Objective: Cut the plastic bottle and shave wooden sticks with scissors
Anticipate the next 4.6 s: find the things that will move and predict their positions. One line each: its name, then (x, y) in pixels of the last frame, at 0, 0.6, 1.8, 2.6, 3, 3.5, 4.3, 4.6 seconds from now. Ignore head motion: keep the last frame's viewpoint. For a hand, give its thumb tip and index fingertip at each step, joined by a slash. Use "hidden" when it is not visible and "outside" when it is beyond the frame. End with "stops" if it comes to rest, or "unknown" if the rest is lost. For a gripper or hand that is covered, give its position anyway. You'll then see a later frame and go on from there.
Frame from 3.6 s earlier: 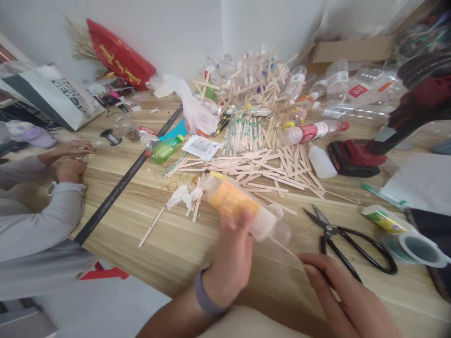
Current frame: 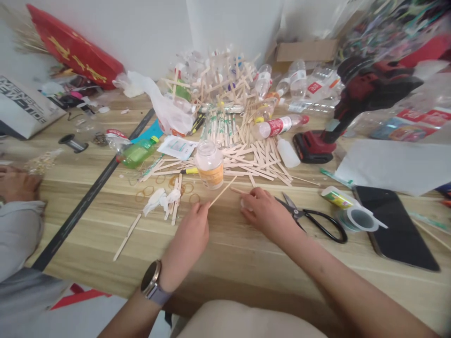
black-handled scissors: (309, 218) (309, 218) hidden (331, 229) (300, 224) (268, 242) (263, 239) (267, 236)
white plastic bottle cap: (245, 203) (261, 216) (293, 184) stops
flat wooden popsicle stick: (240, 192) (240, 192) hidden (250, 246) (257, 249) (253, 249) (246, 246) (251, 244)
left hand: (201, 217)/(212, 203) (196, 216)/(207, 206) (252, 160)/(256, 163) (228, 238)/(233, 234) (235, 244)/(242, 243) (234, 259)/(241, 243) (233, 249)/(238, 243) (234, 243)/(238, 249)
right hand: (246, 207)/(242, 200) (261, 220)/(258, 219) unknown

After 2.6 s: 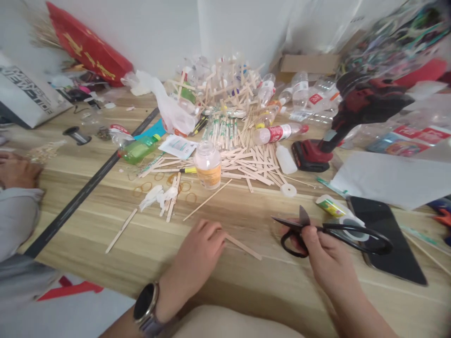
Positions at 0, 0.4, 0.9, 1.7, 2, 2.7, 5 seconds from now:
black-handled scissors: (319, 233) (290, 225) (261, 244) (258, 241) (262, 238) hidden (253, 236)
left hand: (221, 238)/(225, 234) (227, 245)/(234, 244) (225, 260)/(233, 244) (224, 249)/(230, 244) (226, 244)/(230, 249) (228, 245)/(231, 248) (235, 265)/(242, 253)
right hand: (298, 224)/(292, 249) (277, 231)/(275, 240) (266, 246)/(268, 248) (260, 244)/(266, 247) (264, 241)/(270, 244) unknown

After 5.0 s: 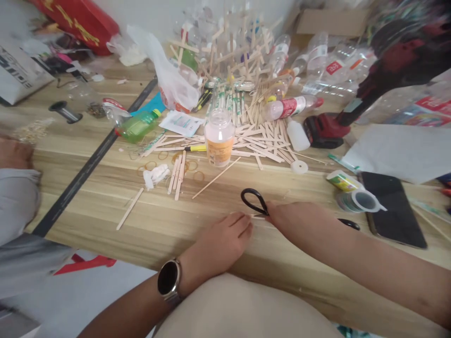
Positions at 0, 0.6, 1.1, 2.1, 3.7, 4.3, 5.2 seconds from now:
black-handled scissors: (266, 210) (267, 212) (263, 207) (261, 206) (274, 218) (279, 229) (253, 218)
left hand: (248, 237)/(254, 227) (244, 238)/(248, 229) (235, 227)/(238, 222) (246, 240)/(247, 235) (226, 233)/(231, 233) (218, 230)/(225, 236) (189, 221)/(196, 232)
right hand: (281, 214)/(274, 216) (279, 216)/(275, 217) (273, 213)/(272, 215) (272, 212)/(272, 212) (267, 219)/(285, 240) (268, 219)/(276, 234) unknown

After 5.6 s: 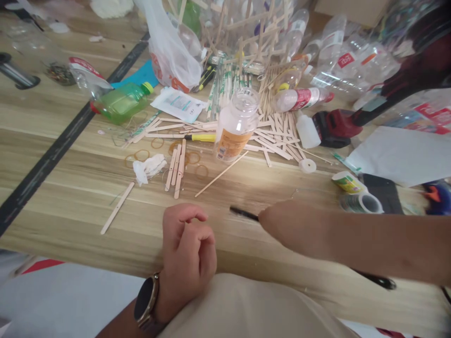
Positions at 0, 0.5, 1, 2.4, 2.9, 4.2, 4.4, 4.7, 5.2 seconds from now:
black-handled scissors: (252, 216) (286, 230) hidden (300, 235) (291, 228) (278, 213) (274, 219) (279, 214) (276, 220)
flat wooden popsicle stick: hidden (253, 218) (254, 220) (265, 205) (263, 206) (255, 190) (253, 191) (250, 191) (244, 193)
left hand: (198, 229)/(209, 244) (237, 218)/(241, 213) (247, 224)/(245, 227) (266, 215)/(264, 235) (255, 223)/(258, 231) (248, 214)/(254, 213) (246, 214)/(252, 215) (243, 216)/(249, 208) (236, 215)/(244, 207)
right hand: (285, 227)/(284, 240) (276, 223)/(281, 235) unknown

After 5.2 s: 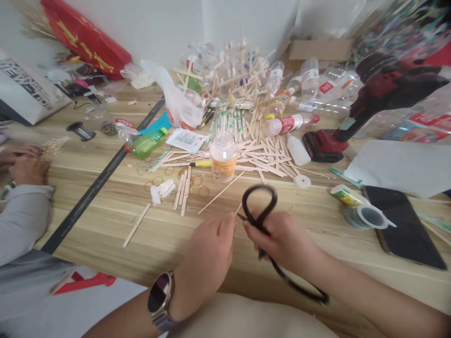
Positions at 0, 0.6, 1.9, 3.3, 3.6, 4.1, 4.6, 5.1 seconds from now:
black-handled scissors: (262, 230) (249, 233) (260, 241) (279, 238) (277, 246) (291, 240) (294, 254) (271, 242)
flat wooden popsicle stick: (239, 208) (240, 204) (233, 209) (244, 223) (249, 230) (249, 227) (220, 201) (240, 213)
left hand: (227, 226)/(235, 219) (225, 225)/(234, 218) (222, 227)/(231, 219) (237, 226)/(235, 249) (245, 237)/(240, 261) (245, 235)/(235, 261) (229, 216)/(224, 235) (227, 221)/(233, 229)
right hand: (246, 222)/(252, 239) (244, 224)/(253, 238) (239, 220)/(250, 241) (252, 238)/(251, 243) (253, 248)/(261, 262) (256, 244)/(259, 253) (264, 230)/(260, 227) (248, 235)/(262, 252)

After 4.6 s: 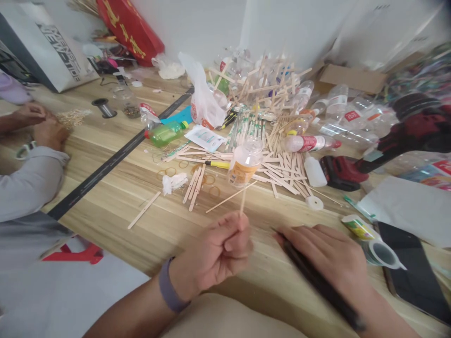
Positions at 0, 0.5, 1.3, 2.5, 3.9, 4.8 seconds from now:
black-handled scissors: (314, 275) (286, 258) (278, 254) (290, 260) (288, 259) (280, 254)
flat wooden popsicle stick: (242, 206) (255, 222) (258, 225) (267, 227) (262, 222) (259, 219)
left hand: (252, 222)/(240, 240) (242, 227)/(244, 236) (246, 235)/(249, 246) (242, 254)/(257, 244) (247, 239)/(254, 235) (247, 235)/(252, 223)
right hand: (284, 244)/(275, 240) (263, 245)/(273, 265) (258, 244)/(266, 262) (268, 244)/(274, 275) (264, 230)/(268, 258) (258, 226)/(263, 253)

